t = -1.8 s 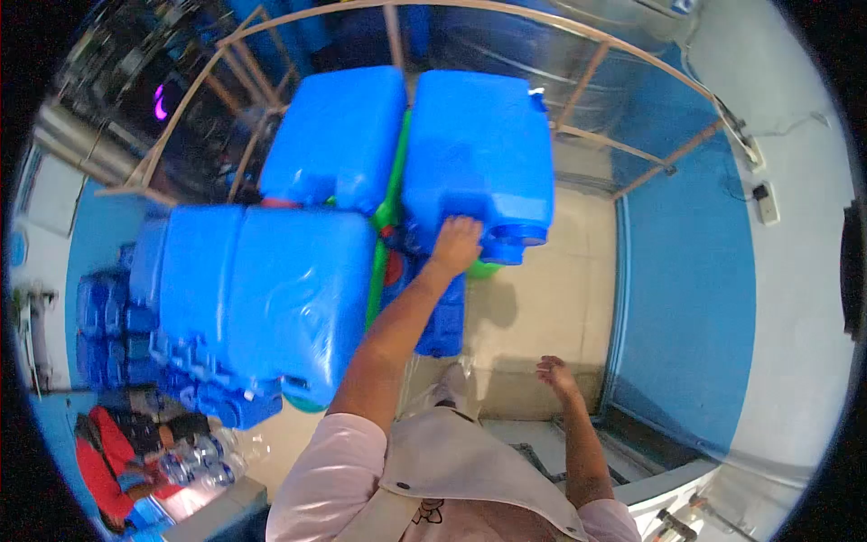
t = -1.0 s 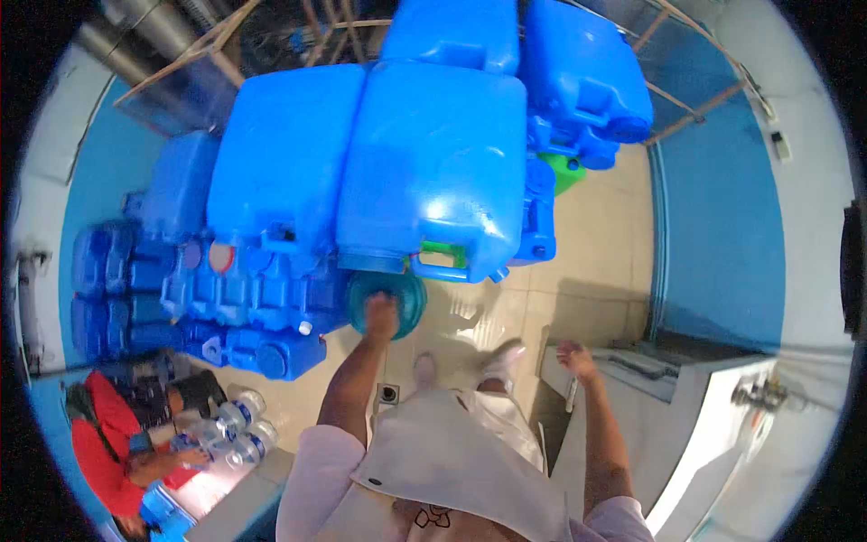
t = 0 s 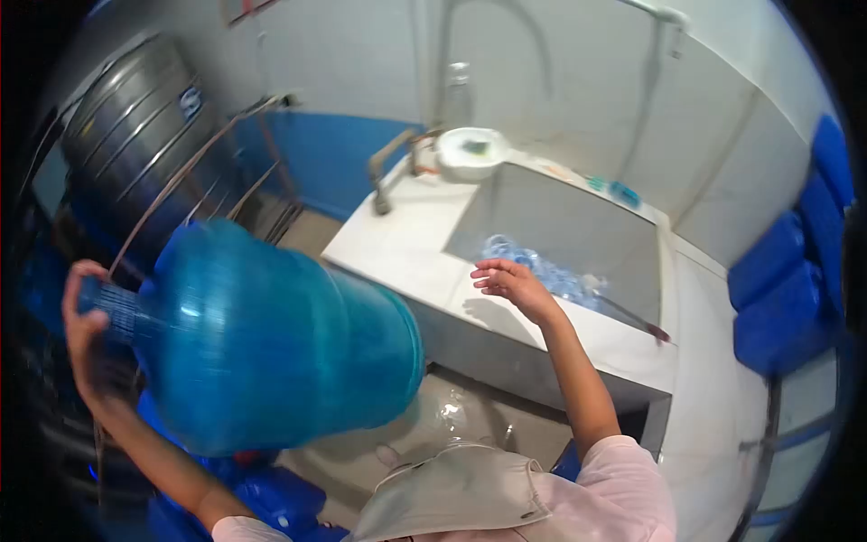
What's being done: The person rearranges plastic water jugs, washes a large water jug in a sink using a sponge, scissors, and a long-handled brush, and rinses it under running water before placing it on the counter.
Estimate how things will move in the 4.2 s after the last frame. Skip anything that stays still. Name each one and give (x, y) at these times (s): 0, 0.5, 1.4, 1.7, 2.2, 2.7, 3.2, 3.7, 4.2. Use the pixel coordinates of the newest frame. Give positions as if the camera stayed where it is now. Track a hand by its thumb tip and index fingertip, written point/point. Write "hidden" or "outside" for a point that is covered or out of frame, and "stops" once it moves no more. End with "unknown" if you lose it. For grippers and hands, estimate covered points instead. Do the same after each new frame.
large teal round water jug: (264, 341) (572, 166) (578, 221) (542, 220) (545, 219) (572, 225) (576, 227) (542, 237) (587, 229)
yellow and green sponge: (474, 146) (474, 146) (474, 146) (475, 146) (517, 153) (575, 219) (565, 211) (510, 151) (476, 150)
left hand: (103, 319)/(106, 275) (507, 87)/(495, 76) (584, 190)/(578, 180) (531, 197)/(523, 190) (536, 194)/(532, 185) (574, 188)/(568, 178) (577, 194)/(573, 183) (516, 206)/(507, 204) (589, 188)/(585, 182)
right hand: (492, 272)/(479, 267) (637, 251)/(631, 246) (604, 169)/(599, 175) (490, 144)/(489, 139) (526, 140)/(523, 130) (576, 218)/(580, 204) (578, 205)/(580, 200) (521, 138)/(520, 139) (618, 172)/(613, 176)

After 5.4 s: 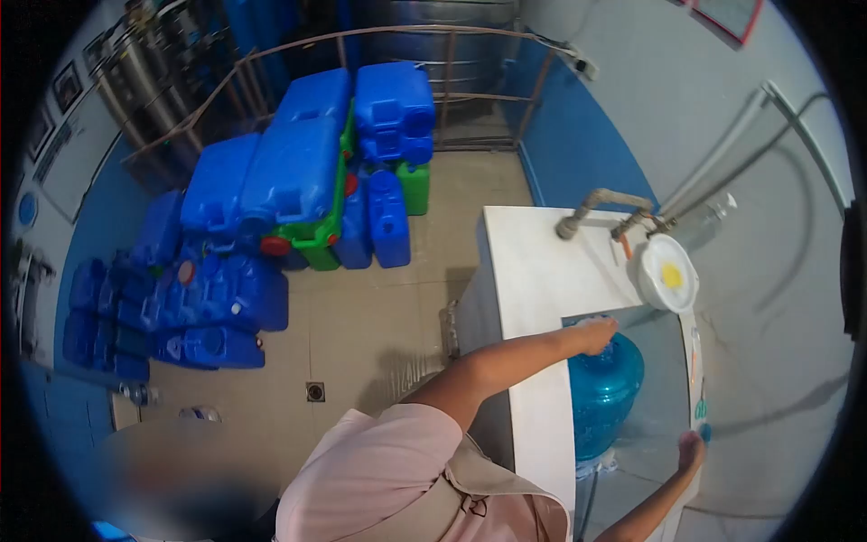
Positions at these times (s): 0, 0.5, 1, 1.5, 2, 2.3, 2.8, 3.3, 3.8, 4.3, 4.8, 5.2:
large teal round water jug: (601, 390) (604, 360) stops
blue jerrycan: (219, 183) (219, 183) (219, 183) (219, 183) (215, 187) (200, 191) (149, 203) (145, 208) (140, 202) stops
blue jerrycan with wave embossing: (291, 169) (291, 169) (291, 169) (291, 169) (282, 184) (281, 185) (249, 170) (250, 182) (244, 176) (209, 203) (180, 204) (177, 203)
blue jerrycan with wave embossing: hidden hidden hidden hidden hidden (236, 210) (236, 210) (236, 210) (233, 212) (188, 229) (195, 226) (200, 223)
left hand: (606, 342)/(610, 327) (490, 256)/(500, 252) (317, 203)/(319, 201) (222, 229)/(220, 232) (203, 231)/(198, 237) (196, 237)/(193, 241) (144, 248)/(145, 249) (135, 246)/(137, 246) (222, 245)/(224, 246) (191, 265)/(191, 265) (178, 256)/(178, 256) (219, 264)/(218, 263)
right hand: (695, 432)/(693, 431) (668, 322)/(663, 315) (414, 184)/(408, 193) (355, 164)/(359, 176) (339, 181)/(335, 190) (341, 175)/(335, 181) (294, 166)/(301, 177) (290, 165)/(300, 174) (276, 163)/(285, 173) (223, 198)/(237, 202) (182, 192)/(200, 185) (186, 185)/(201, 185)

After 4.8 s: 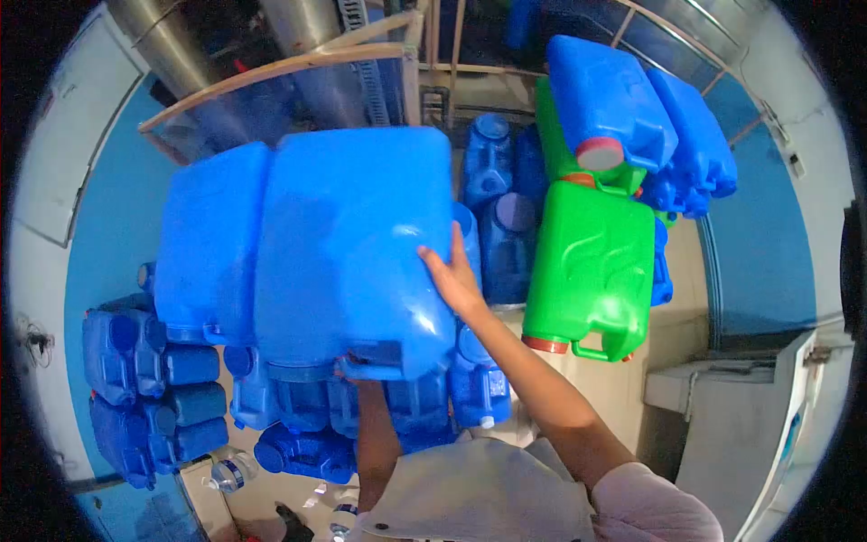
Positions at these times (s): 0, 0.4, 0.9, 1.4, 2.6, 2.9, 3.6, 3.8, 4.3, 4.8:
blue jerrycan with wave embossing: (355, 251) (337, 241) (337, 241) (337, 241) (337, 241) (337, 241) (337, 241) (337, 241) (337, 241) hidden
blue jerrycan with wave embossing: (386, 290) (398, 283) (413, 275) (413, 275) (413, 275) (413, 275) hidden hidden hidden hidden
green jerrycan with red cap: (591, 268) (591, 268) (577, 276) (503, 269) (537, 225) stops
blue jerrycan with red cap: hidden hidden hidden (647, 252) (680, 269) (744, 277) (573, 251) (517, 227) (579, 224) (579, 224)
blue jerrycan with blue cap: (661, 264) (661, 264) (661, 264) (661, 264) (681, 308) (715, 347) (743, 298) (713, 243) (472, 197) (427, 200)
left hand: (337, 343)/(334, 342) (464, 367)/(458, 363) (581, 349)/(570, 343) (511, 351)/(512, 351) (679, 276)/(677, 279) (739, 291)/(734, 297) (566, 370)/(554, 357) (545, 352)/(536, 340) (537, 348)/(530, 331) (599, 384)/(606, 360)
right hand: (421, 251)/(457, 224) (479, 251)/(486, 235) (653, 284)/(644, 280) (584, 283)/(590, 276) (684, 317)/(679, 316) (729, 339)/(727, 347) (744, 378)/(745, 386) (729, 382)/(725, 373) (550, 390)/(543, 382) (494, 401)/(501, 360)

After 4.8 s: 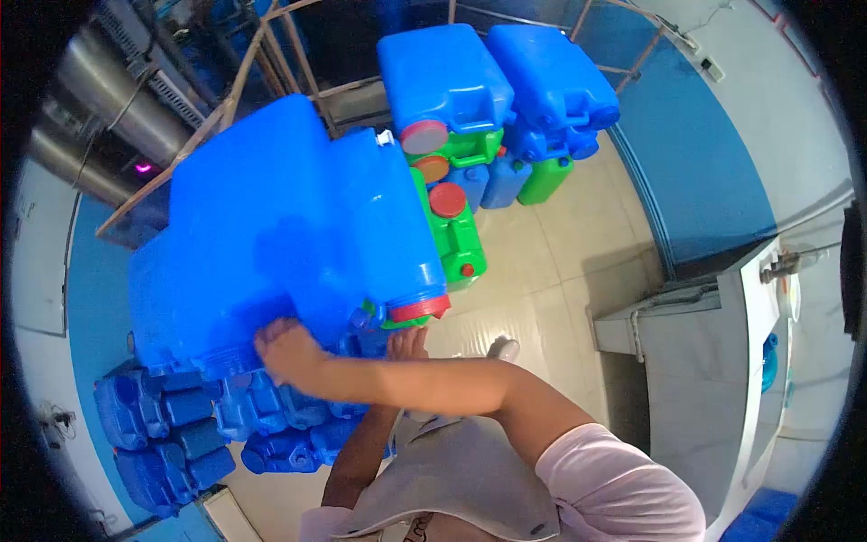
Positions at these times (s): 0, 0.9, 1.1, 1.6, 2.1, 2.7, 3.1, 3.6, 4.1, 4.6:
large teal round water jug: (768, 362) (768, 362) (768, 362) (768, 362) (768, 362) (768, 362) (768, 362) (768, 375) (766, 383) (771, 389)
yellow and green sponge: hidden hidden hidden hidden hidden hidden (794, 293) (794, 293) (795, 296) (787, 364)
blue jerrycan with blue cap: (264, 237) (241, 250) (241, 250) (241, 250) (241, 250) (241, 250) (241, 250) hidden hidden hidden
green jerrycan with red cap: (455, 237) (482, 242) (548, 250) (638, 79) (514, 37) (514, 30) stops
left hand: (422, 348)/(416, 327) (480, 258)/(460, 240) (480, 219)/(466, 212) (458, 128)/(456, 142) (467, 121)/(470, 123) (503, 144)/(501, 155) (768, 262)/(769, 260) (777, 360)/(787, 351) (775, 356)/(785, 348) (798, 371)/(800, 365)
right hand: (272, 362)/(268, 336) (498, 245)/(505, 243) (572, 251)/(573, 248) (713, 139)/(716, 139) (545, 63)/(549, 70) (594, 112)/(584, 114) (766, 333)/(762, 327) (789, 403)/(787, 399) (795, 292)/(799, 287) (794, 370)/(796, 365)

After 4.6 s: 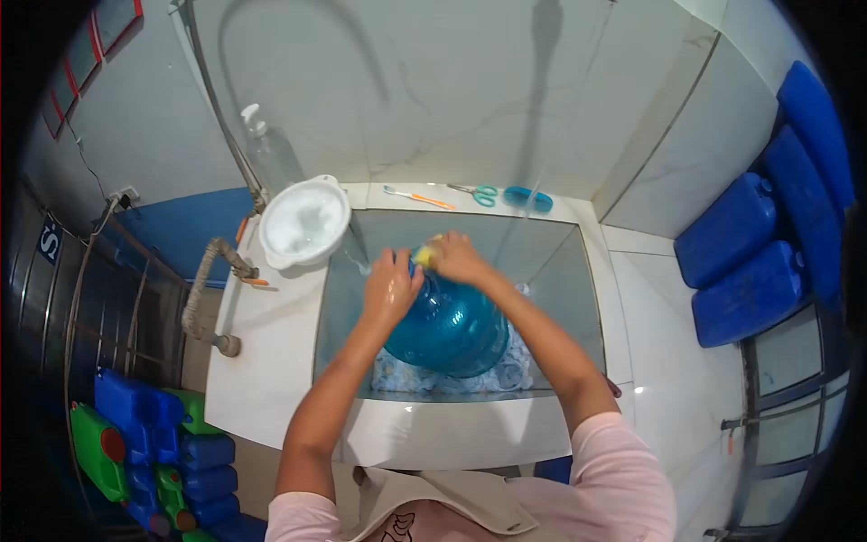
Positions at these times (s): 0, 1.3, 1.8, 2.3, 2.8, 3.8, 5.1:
large teal round water jug: (444, 322) (452, 306) (435, 314) (433, 311) (437, 312) (456, 288) (478, 293)
yellow and green sponge: (425, 255) (460, 261) (489, 322) (491, 331) (487, 330) (425, 318) (307, 231)
left hand: (421, 268)/(410, 255) (424, 276)/(414, 264) (369, 270)/(358, 272) (371, 260)/(366, 263) (372, 265)/(368, 265) (413, 231)/(404, 232) (501, 224)/(491, 211)
right hand: (432, 254)/(430, 236) (471, 268)/(471, 256) (483, 322)/(489, 319) (482, 322)/(482, 329) (486, 319)/(484, 323) (436, 318)/(434, 312) (522, 195)/(512, 201)

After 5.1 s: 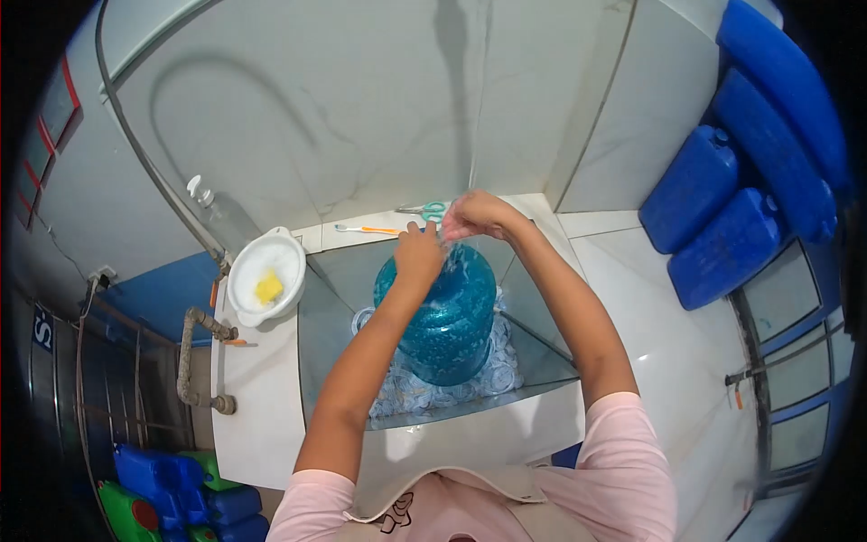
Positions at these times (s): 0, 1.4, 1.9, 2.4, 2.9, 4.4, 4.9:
large teal round water jug: (440, 312) (415, 326) (413, 318) (423, 325) (432, 334) (440, 341) (444, 339)
scissors with teal handles: (425, 211) (425, 211) (420, 216) (423, 333) (425, 351) (451, 368) (458, 365)
left hand: (444, 244)/(432, 233) (369, 298)/(365, 302) (370, 286)/(360, 286) (375, 286)/(365, 288) (392, 330)/(386, 328) (401, 357)/(407, 349) (411, 356)/(415, 349)
right hand: (455, 214)/(446, 222) (407, 227)/(406, 226) (431, 227)/(434, 224) (424, 325)/(418, 358) (438, 336)/(425, 377) (471, 352)/(456, 390) (480, 351)/(464, 389)

